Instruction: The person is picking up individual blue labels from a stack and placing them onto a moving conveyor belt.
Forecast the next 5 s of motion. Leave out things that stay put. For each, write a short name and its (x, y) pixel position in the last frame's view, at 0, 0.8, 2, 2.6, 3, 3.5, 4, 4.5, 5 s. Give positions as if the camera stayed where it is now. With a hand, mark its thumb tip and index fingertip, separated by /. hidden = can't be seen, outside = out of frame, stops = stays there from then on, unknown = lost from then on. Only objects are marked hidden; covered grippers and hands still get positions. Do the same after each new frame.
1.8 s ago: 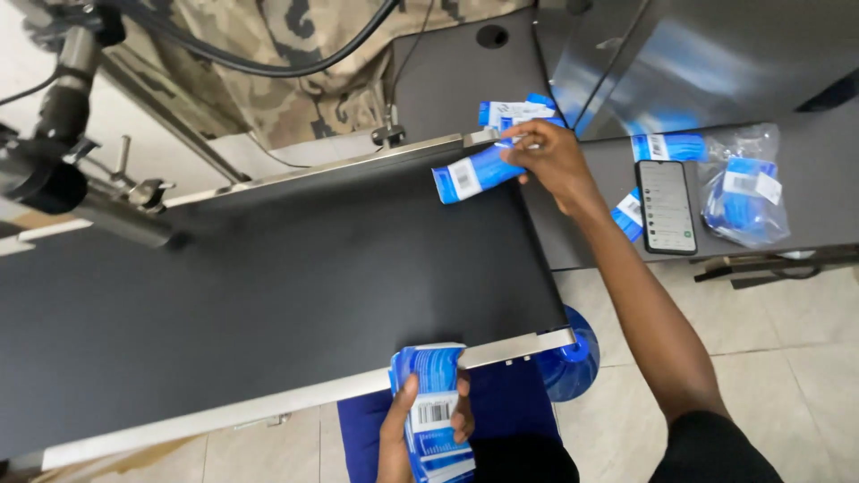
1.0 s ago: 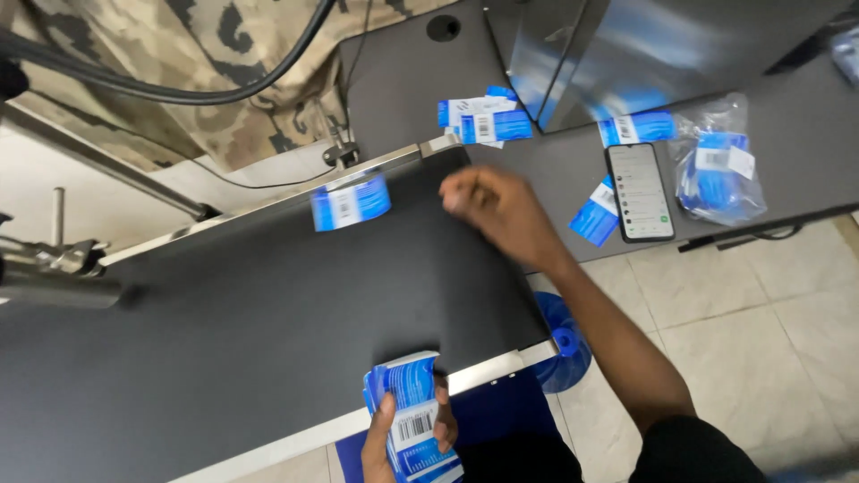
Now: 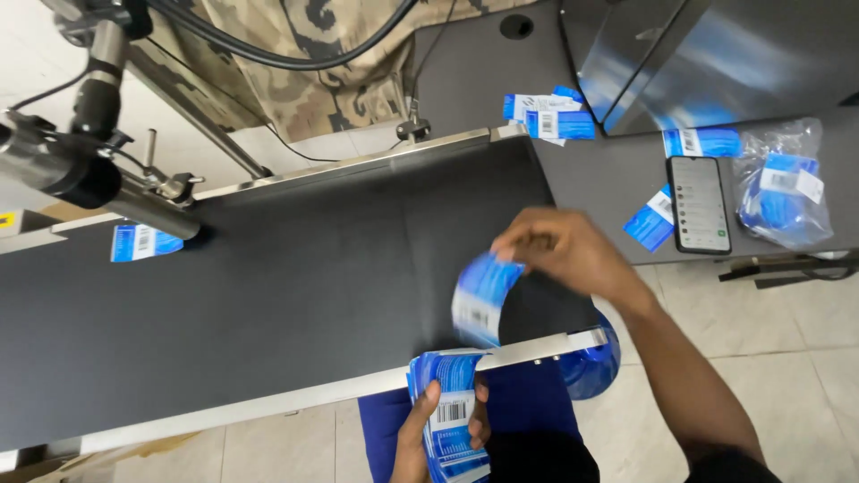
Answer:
stack of blue labels: (451, 413) (437, 419) (455, 425) (442, 419) (436, 412) (436, 412) (432, 410) (453, 412) (461, 420)
blue barcode label: (483, 295) (481, 159) (115, 252) (115, 252) hidden hidden hidden hidden hidden
blue barcode label: hidden hidden (434, 413) (415, 249) (475, 159) (471, 161) outside stops
blue barcode label: hidden hidden hidden hidden hidden hidden hidden (453, 400) (460, 382)
left hand: (437, 381)/(475, 375) (421, 386)/(462, 389) (444, 385)/(485, 370) (427, 380)/(467, 378) (419, 377)/(456, 370) (418, 374)/(454, 368) (414, 373)/(449, 367) (433, 372)/(484, 381) (445, 374)/(493, 385)
right hand: (500, 258)/(493, 250) (511, 142)/(513, 125) (489, 363)/(482, 356) (524, 188)/(529, 185) (525, 141)/(525, 127) (522, 139)/(515, 134) (509, 152)/(510, 153) (466, 348)/(460, 333) (488, 329)/(486, 327)

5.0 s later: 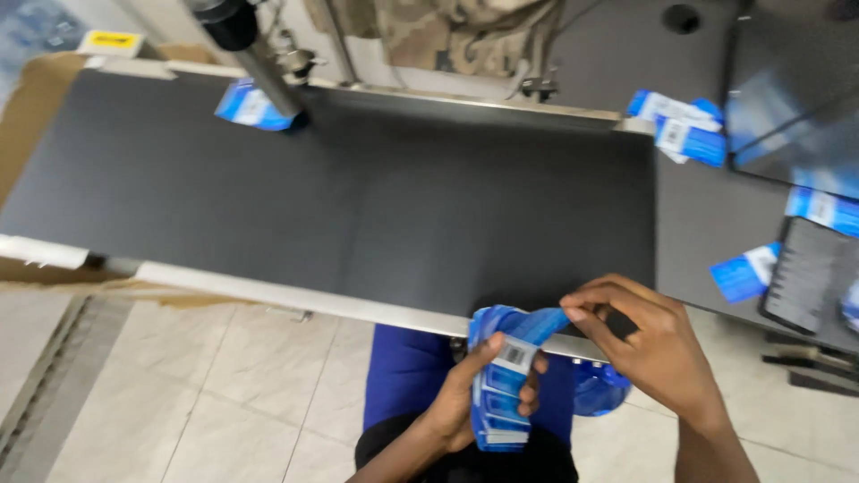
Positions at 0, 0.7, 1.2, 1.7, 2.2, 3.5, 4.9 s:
stack of blue labels: (502, 382) (491, 369) (483, 359) (495, 358) (521, 384) (475, 375) (499, 372)
blue barcode label: (521, 347) (622, 161) (619, 142) (512, 130) (512, 130) hidden hidden
blue barcode label: hidden hidden hidden hidden (529, 375) (613, 142) (372, 111)
left hand: (502, 335)/(542, 364) (487, 324)/(523, 335) (477, 315)/(513, 323) (491, 315)/(526, 325) (522, 346)/(557, 378) (472, 335)/(507, 339) (504, 337)/(538, 366)
right hand: (569, 309)/(565, 306) (678, 162)/(677, 155) (661, 142)/(668, 125) (626, 226)/(620, 219) (580, 346)/(576, 326) (659, 144)/(668, 122) (538, 333)/(535, 315)

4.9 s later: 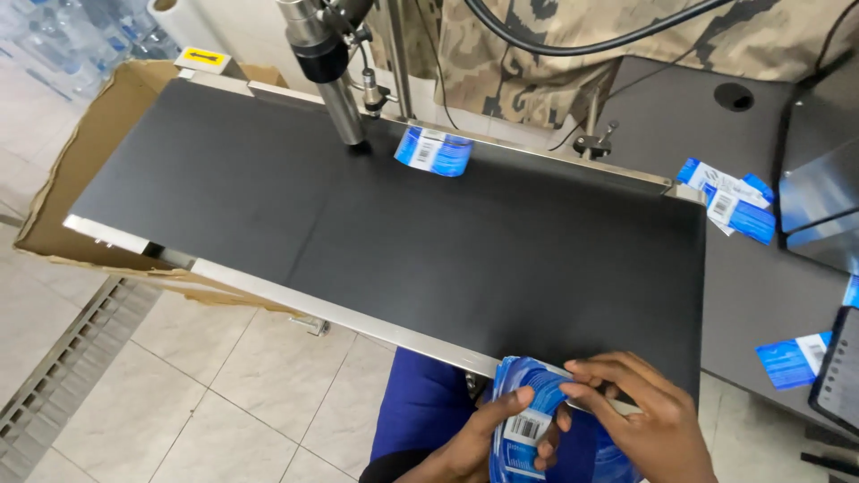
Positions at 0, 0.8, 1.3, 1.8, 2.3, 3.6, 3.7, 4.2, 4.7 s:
stack of blue labels: (523, 424) (519, 430) (517, 428) (508, 414) (491, 426) (481, 398) (484, 398) (523, 426) (504, 414)
blue barcode label: (530, 417) (536, 397) (610, 343) (660, 334) (620, 381) (652, 196) stops
blue barcode label: hidden hidden hidden hidden hidden hidden hidden (535, 405) (661, 314)
left hand: (532, 388)/(564, 424) (525, 383)/(564, 426) (522, 386)/(558, 417) (513, 385)/(556, 355) (482, 393)/(526, 378) (472, 360)/(511, 339) (475, 360)/(519, 340) (528, 382)/(566, 409) (516, 397)/(560, 365)
right hand: (568, 390)/(566, 371) (574, 377)/(573, 366) (663, 331)/(653, 316) (692, 364)/(698, 350) (646, 388)/(643, 364) (714, 224)/(716, 222) (698, 246)/(691, 249) (569, 367)/(566, 354) (712, 339)/(720, 326)

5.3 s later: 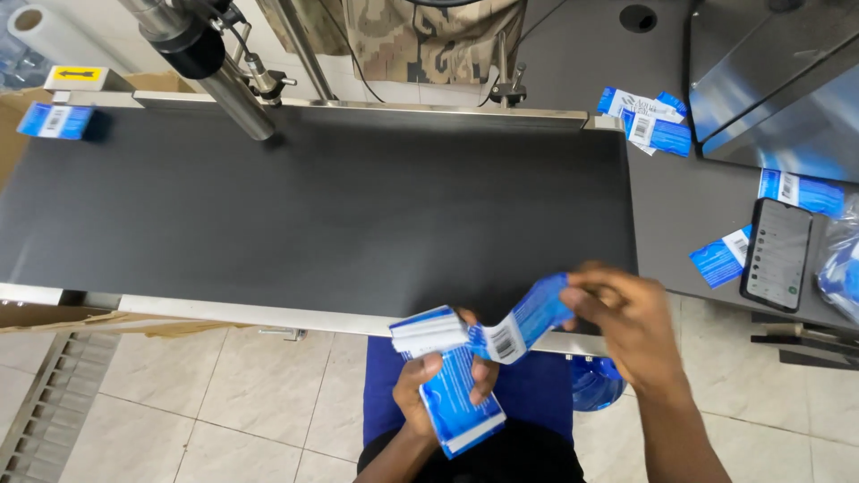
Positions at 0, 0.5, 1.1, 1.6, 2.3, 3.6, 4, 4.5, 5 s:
stack of blue labels: (448, 378) (442, 344) (478, 377) (473, 360) (474, 357) (495, 375) (468, 367) (451, 381) (437, 376)
blue barcode label: (523, 322) (531, 299) (497, 350) (584, 165) (535, 136) (535, 136) (535, 136) hidden hidden
blue barcode label: hidden hidden hidden hidden hidden (514, 359) (592, 263) (538, 321) (598, 176)
left hand: (439, 360)/(473, 326) (436, 321)/(462, 285) (473, 328)/(525, 324) (464, 320)/(518, 330) (463, 316)/(503, 303) (496, 331)/(543, 342) (477, 341)/(508, 295) (436, 353)/(474, 322) (424, 355)/(453, 311)
right hand: (563, 299)/(560, 287) (593, 294)/(591, 289) (531, 305)/(506, 284) (630, 145)/(631, 138) (629, 149)/(626, 148) (546, 314)/(543, 306) (642, 266)/(658, 265) (577, 315)/(592, 296) (638, 169)/(650, 160)

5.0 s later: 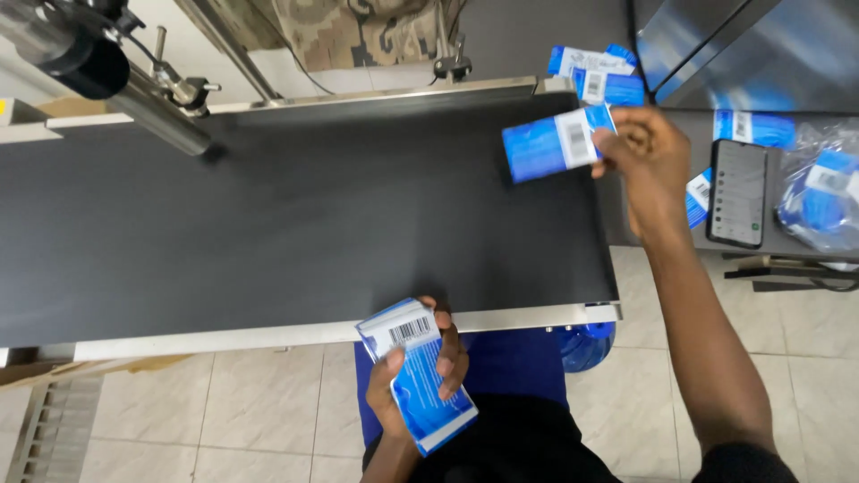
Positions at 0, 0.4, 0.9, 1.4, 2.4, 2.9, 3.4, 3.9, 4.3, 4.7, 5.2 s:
stack of blue labels: (419, 376) (421, 370) (443, 357) (463, 368) (451, 363) (452, 358) (465, 366) (462, 375) (432, 367) (431, 367) (423, 375)
blue barcode label: (557, 144) (543, 105) (420, 118) (420, 118) (420, 118) hidden hidden hidden hidden hidden hidden
blue barcode label: hidden hidden hidden (468, 355) (534, 98) outside outside outside outside outside hidden
blue barcode label: hidden hidden hidden hidden hidden hidden (468, 352) (499, 301) (508, 259) (501, 301) (496, 305)
left hand: (402, 357)/(426, 306) (403, 351)/(431, 301) (433, 328)/(473, 311) (455, 328)/(499, 333) (444, 323)/(479, 317) (445, 321)/(485, 321) (462, 328)/(504, 334) (469, 340)/(501, 331) (432, 346)/(455, 301) (428, 347)/(451, 298) (417, 365)/(446, 308)
right hand: (595, 131)/(606, 120) (580, 96)/(590, 78) (538, 208)/(537, 185) (493, 313)/(482, 298) (574, 90)/(585, 72) (562, 118)/(578, 88) (469, 304)/(465, 291) (536, 273)/(529, 260) (557, 236)/(564, 223) (534, 282)/(542, 271) (516, 278)/(514, 265)

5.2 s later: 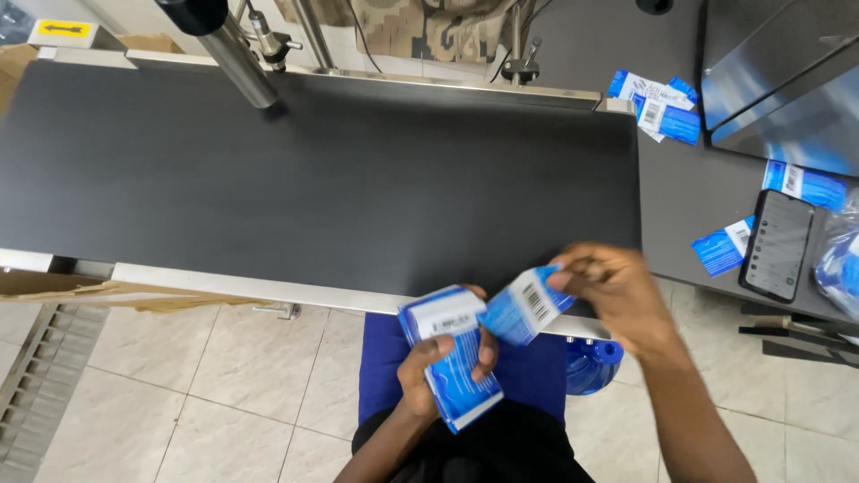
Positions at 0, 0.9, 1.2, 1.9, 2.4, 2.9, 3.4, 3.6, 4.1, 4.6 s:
stack of blue labels: (451, 356) (470, 349) (446, 332) (469, 324) (464, 334) (457, 379) (448, 338) (442, 339) (448, 323) (453, 347)
blue barcode label: (528, 305) (489, 338) (474, 330) (563, 221) (549, 297) (517, 344) (584, 135) (584, 122) (466, 112) (466, 112)
left hand: (450, 344)/(482, 297) (485, 329)/(500, 297) (470, 324)/(449, 266) (491, 315)/(486, 254) (480, 324)/(491, 276) (454, 377)/(480, 345) (464, 325)/(478, 276) (455, 328)/(465, 278) (456, 309)/(470, 263) (460, 329)/(479, 281)
right hand: (553, 282)/(552, 270) (515, 308)/(501, 253) (518, 338)/(515, 300) (616, 216)/(601, 196) (605, 294)/(583, 266) (527, 307)/(515, 296) (622, 125)/(622, 117) (620, 110)/(620, 104) (603, 176)/(599, 161) (550, 295)/(539, 273)

